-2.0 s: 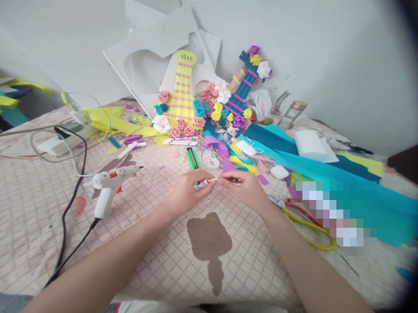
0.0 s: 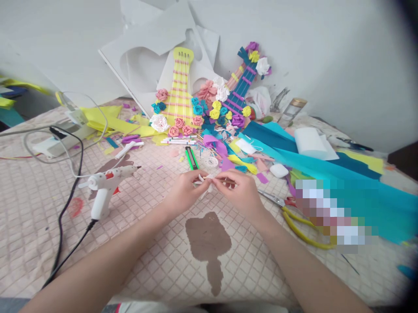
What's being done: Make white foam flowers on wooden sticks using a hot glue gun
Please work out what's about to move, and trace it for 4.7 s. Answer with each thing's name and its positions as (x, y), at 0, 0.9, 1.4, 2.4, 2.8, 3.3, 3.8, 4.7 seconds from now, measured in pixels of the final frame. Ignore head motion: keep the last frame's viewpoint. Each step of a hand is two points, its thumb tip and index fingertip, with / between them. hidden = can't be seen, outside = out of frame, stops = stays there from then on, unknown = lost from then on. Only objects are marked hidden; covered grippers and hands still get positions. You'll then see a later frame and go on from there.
white foam flower: (207, 183) (209, 185) (209, 185) (209, 180) (208, 178) (207, 176) stops

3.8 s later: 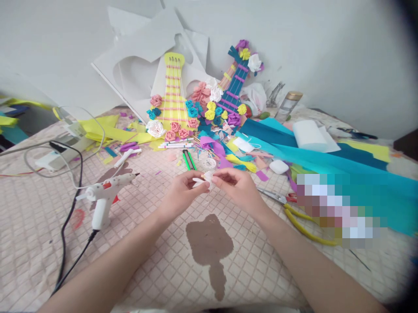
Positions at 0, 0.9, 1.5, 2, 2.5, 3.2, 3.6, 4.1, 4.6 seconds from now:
white foam flower: (204, 179) (202, 178) (202, 178) (207, 178) (205, 181) (201, 190) (198, 193) stops
white hot glue gun: (106, 190) (106, 190) (106, 190) (106, 190) (106, 190) (108, 193) (143, 230) (181, 234) (184, 233)
right hand: (213, 179)/(212, 177) (213, 181)/(210, 179) (214, 182)/(209, 181) (215, 180)/(210, 184) (215, 180)/(214, 188) (211, 185)/(213, 195) (209, 189)/(210, 197) (207, 189)/(207, 196) (207, 189)/(205, 195)

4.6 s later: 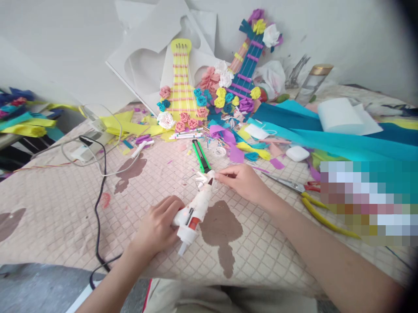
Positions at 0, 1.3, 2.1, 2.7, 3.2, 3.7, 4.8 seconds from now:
white hot glue gun: (193, 215) (192, 214) (192, 213) (179, 214) (124, 172) hidden (125, 172)
left hand: (187, 217)/(185, 217) (186, 216)/(186, 211) (185, 214)/(187, 207) (180, 214)/(183, 207) (135, 181)/(132, 188) unknown
right hand: (215, 175)/(214, 182) (215, 175)/(216, 182) (214, 175)/(217, 183) (217, 176)/(216, 182) (218, 175)/(217, 181) (218, 176)/(219, 183) (217, 178)/(228, 189)

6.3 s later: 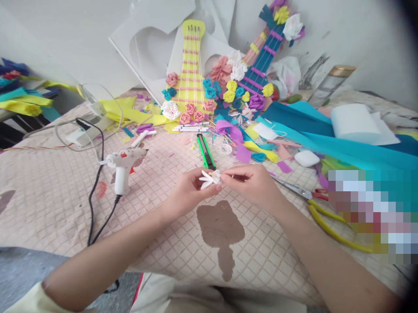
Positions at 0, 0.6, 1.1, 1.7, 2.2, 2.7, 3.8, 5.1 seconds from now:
white foam flower: (211, 178) (210, 176) (209, 176) (209, 175) (208, 172) (205, 170) (202, 168) (200, 167)
thin wooden stick: hidden (233, 178) (232, 178) (232, 178) (228, 176) (226, 173) (222, 172) (221, 170)
left hand: (224, 187)/(219, 179) (222, 183)/(217, 176) (220, 182)/(215, 175) (221, 182)/(216, 174) (217, 178)/(213, 172) (213, 174)/(210, 171) (208, 172)/(208, 170) (207, 173)/(206, 165)
right hand: (224, 177)/(220, 184) (224, 176)/(221, 184) (223, 177)/(220, 183) (222, 178)/(219, 178) (224, 177)/(221, 177) (224, 175)/(221, 175) (225, 174)/(225, 175) (226, 173)/(225, 174)

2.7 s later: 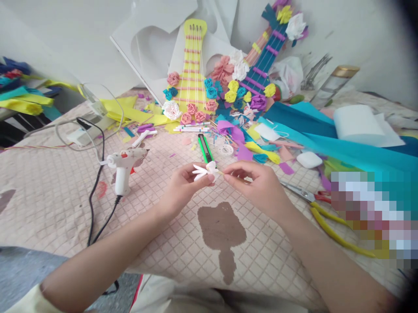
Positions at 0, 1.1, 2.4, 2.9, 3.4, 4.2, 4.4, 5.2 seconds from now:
white foam flower: (206, 171) (203, 169) (202, 168) (201, 168) (202, 168) (199, 164) (197, 162) (212, 179)
thin wooden stick: (228, 175) (224, 173) (223, 171) (224, 171) (227, 171) (227, 168) (229, 164) hidden
left hand: (215, 176)/(212, 172) (210, 174)/(209, 171) (209, 174)/(208, 166) (209, 174)/(208, 169) (210, 174)/(207, 170) (206, 169)/(204, 164) (204, 167)/(202, 163) (220, 189)/(212, 159)
right hand: (226, 177)/(223, 176) (226, 176)/(227, 177) (227, 174)/(227, 175) (228, 175)/(228, 175) (233, 172)/(229, 177) (233, 171)/(229, 173) (236, 168)/(232, 168) (224, 179)/(221, 178)

